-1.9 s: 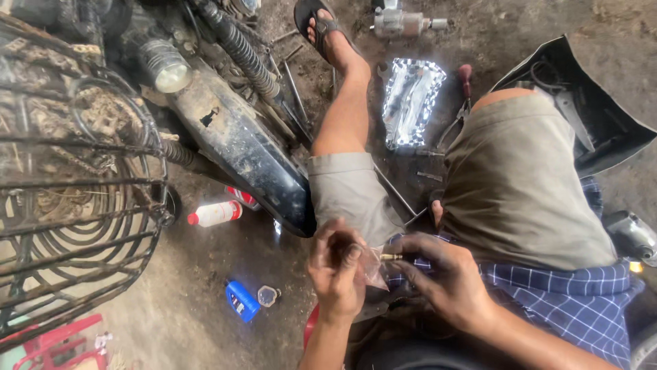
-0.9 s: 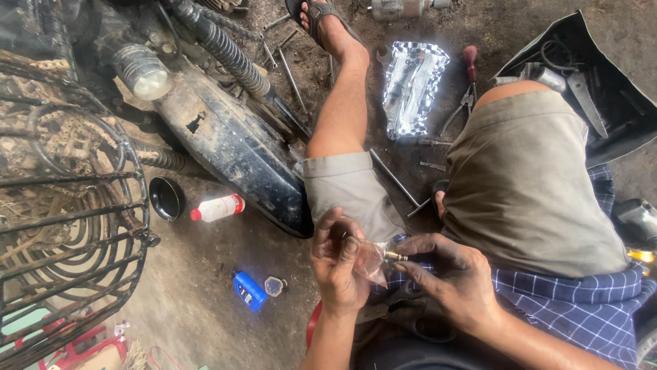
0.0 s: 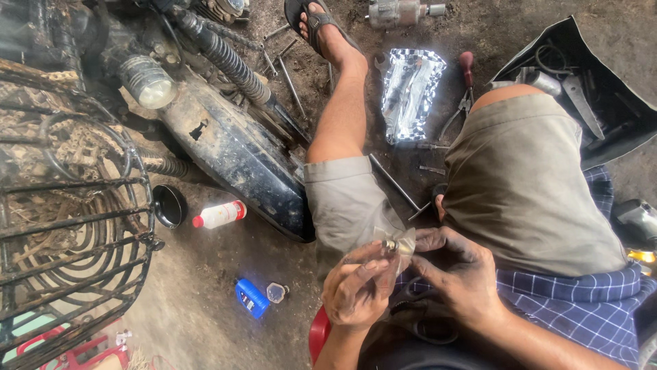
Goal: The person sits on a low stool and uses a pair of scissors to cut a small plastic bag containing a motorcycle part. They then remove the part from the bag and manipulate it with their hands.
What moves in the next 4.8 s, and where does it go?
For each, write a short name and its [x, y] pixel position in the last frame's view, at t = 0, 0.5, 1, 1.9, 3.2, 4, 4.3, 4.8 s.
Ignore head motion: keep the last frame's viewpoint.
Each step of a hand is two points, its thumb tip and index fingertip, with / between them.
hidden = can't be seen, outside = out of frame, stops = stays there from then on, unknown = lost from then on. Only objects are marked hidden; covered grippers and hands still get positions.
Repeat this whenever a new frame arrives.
small clear plastic bag: [396, 250] [394, 253] [395, 258] [399, 261] [292, 128] [344, 78] [355, 68] [358, 72]
small metal piston part: [393, 246] [392, 244] [392, 244] [393, 244] [305, 129] [335, 68] [350, 64] [355, 69]
left hand: [393, 262]/[349, 281] [396, 262]/[376, 262] [381, 262]/[375, 264] [394, 268]/[386, 266] [290, 151]/[258, 136] [325, 86]/[320, 94] [345, 82]/[338, 87] [347, 90]/[343, 88]
right hand: [414, 257]/[419, 257] [403, 257]/[408, 253] [402, 255]/[407, 257] [401, 254]/[409, 257] [323, 138]/[317, 126] [371, 78]/[358, 77] [371, 72]/[365, 70] [371, 70]/[363, 70]

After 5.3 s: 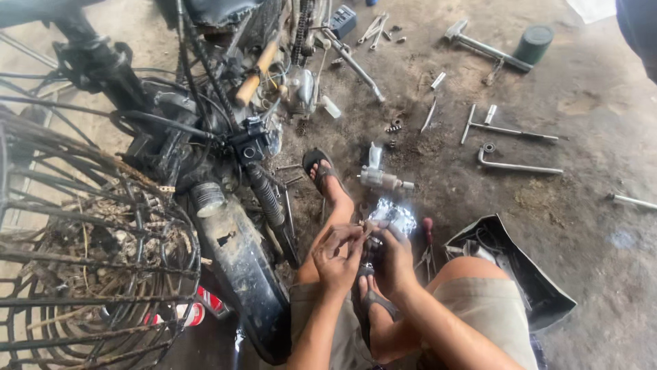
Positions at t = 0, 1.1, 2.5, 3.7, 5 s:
small clear plastic bag: [368, 229] [365, 235] [358, 232] [333, 240] [326, 245]
small metal piston part: [366, 226] [364, 233] [355, 234] [348, 237] [337, 252]
left hand: [366, 233]/[361, 233] [365, 237]/[357, 239] [348, 239]/[345, 246] [328, 237]/[333, 234] [322, 238]/[326, 241]
right hand: [371, 227]/[372, 223] [370, 232]/[368, 228] [363, 240]/[361, 234] [358, 238]/[357, 231] [339, 259]/[340, 248]

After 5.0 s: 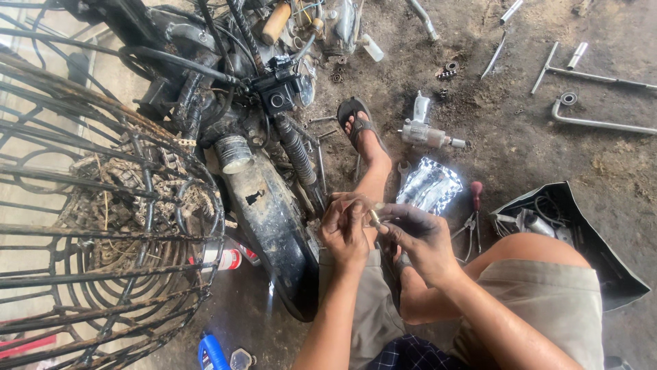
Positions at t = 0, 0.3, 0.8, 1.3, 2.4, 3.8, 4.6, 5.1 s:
small clear plastic bag: [362, 209] [363, 208] [368, 210] [387, 214] [394, 213] [379, 206] [381, 199] [391, 210]
small metal piston part: [375, 217] [374, 216] [377, 214] [383, 204] [387, 199] [384, 200] [382, 197] [386, 202]
left hand: [359, 202]/[363, 205] [356, 200]/[362, 205] [362, 202]/[364, 203] [386, 217]/[378, 214] [394, 214]/[388, 214] [383, 205]/[377, 207] [378, 197]/[373, 199] [383, 210]/[370, 220]
right hand: [378, 225]/[378, 213] [379, 224]/[380, 212] [382, 220]/[380, 207] [389, 215]/[384, 208] [386, 220]/[390, 222] [390, 219]/[389, 204] [395, 208]/[397, 200] [384, 227]/[396, 196]

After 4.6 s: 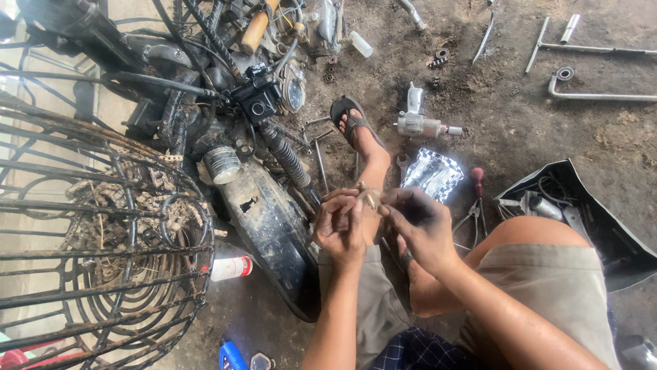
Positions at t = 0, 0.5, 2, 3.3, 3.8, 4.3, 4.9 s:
small clear plastic bag: [366, 199] [376, 210] [352, 212] [313, 297] [324, 306] [330, 306] [323, 305]
small metal piston part: [368, 197] [371, 201] [371, 220] [326, 304] hidden hidden [329, 305]
left hand: [362, 198]/[358, 199] [368, 210]/[357, 220] [365, 225]/[345, 213] [314, 316]/[311, 308] [313, 306]/[320, 302] [322, 297]/[316, 288] [339, 328]/[315, 293]
right hand: [381, 206]/[383, 199] [371, 227]/[379, 195] [367, 245]/[378, 214] [331, 317]/[329, 306] [339, 315]/[329, 310] [342, 313]/[331, 308] [345, 314]/[344, 301]

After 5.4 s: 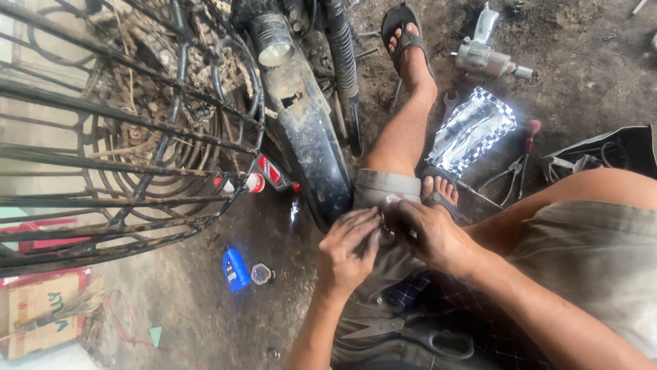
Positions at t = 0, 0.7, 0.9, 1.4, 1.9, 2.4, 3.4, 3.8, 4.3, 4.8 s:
small clear plastic bag: [389, 210] [387, 201] [386, 198] [396, 196] [388, 201] [383, 209] [390, 206] hidden hidden hidden
left hand: [383, 228]/[384, 219] [374, 218]/[375, 216] [370, 218]/[371, 215] [381, 220]/[383, 215] [377, 225]/[379, 219] [373, 228]/[378, 221] [376, 221]/[379, 222] [378, 219]/[380, 217] [377, 223]/[381, 221] [379, 225]/[380, 222]
right hand: [390, 234]/[397, 223] [387, 227]/[389, 222] [391, 236]/[382, 212] [390, 223]/[386, 208] [388, 224]/[384, 217] [389, 228]/[381, 216] [396, 226]/[388, 221] [398, 220]/[388, 215] [382, 231]/[388, 214] [378, 225]/[384, 212]

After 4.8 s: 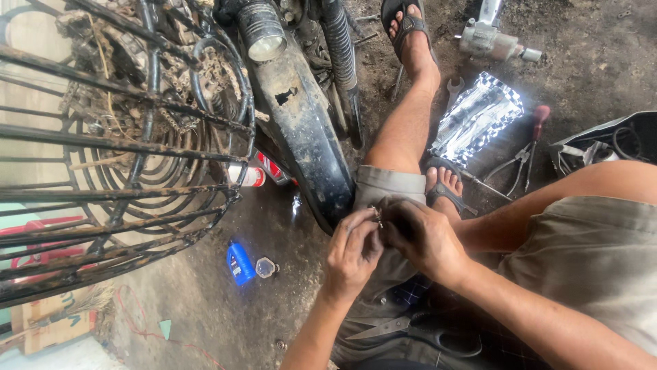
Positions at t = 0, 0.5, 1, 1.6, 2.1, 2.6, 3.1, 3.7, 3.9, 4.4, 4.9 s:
small clear plastic bag: hidden hidden hidden hidden hidden hidden hidden hidden [386, 253] [401, 267] [373, 253]
small metal piston part: [378, 219] [382, 210] [380, 209] [372, 204] [386, 243] [383, 245] [384, 251] [383, 247] [386, 240] [394, 257] [371, 259]
left hand: [378, 229]/[379, 226] [382, 222]/[382, 223] [380, 221]/[382, 219] [373, 223]/[377, 214] [380, 248]/[383, 246] [380, 250]/[379, 248] [377, 253]/[379, 249] [379, 245]/[376, 243] [380, 240]/[380, 233] [398, 264]/[400, 261] [375, 274]/[360, 258]
right hand: [377, 228]/[383, 213] [395, 231]/[384, 217] [392, 225]/[389, 214] [383, 221]/[378, 206] [392, 261]/[400, 254] [392, 263]/[387, 251] [393, 258]/[388, 250] [389, 245]/[391, 250] [387, 238]/[391, 247] [394, 254]/[396, 260] [396, 271]/[385, 259]

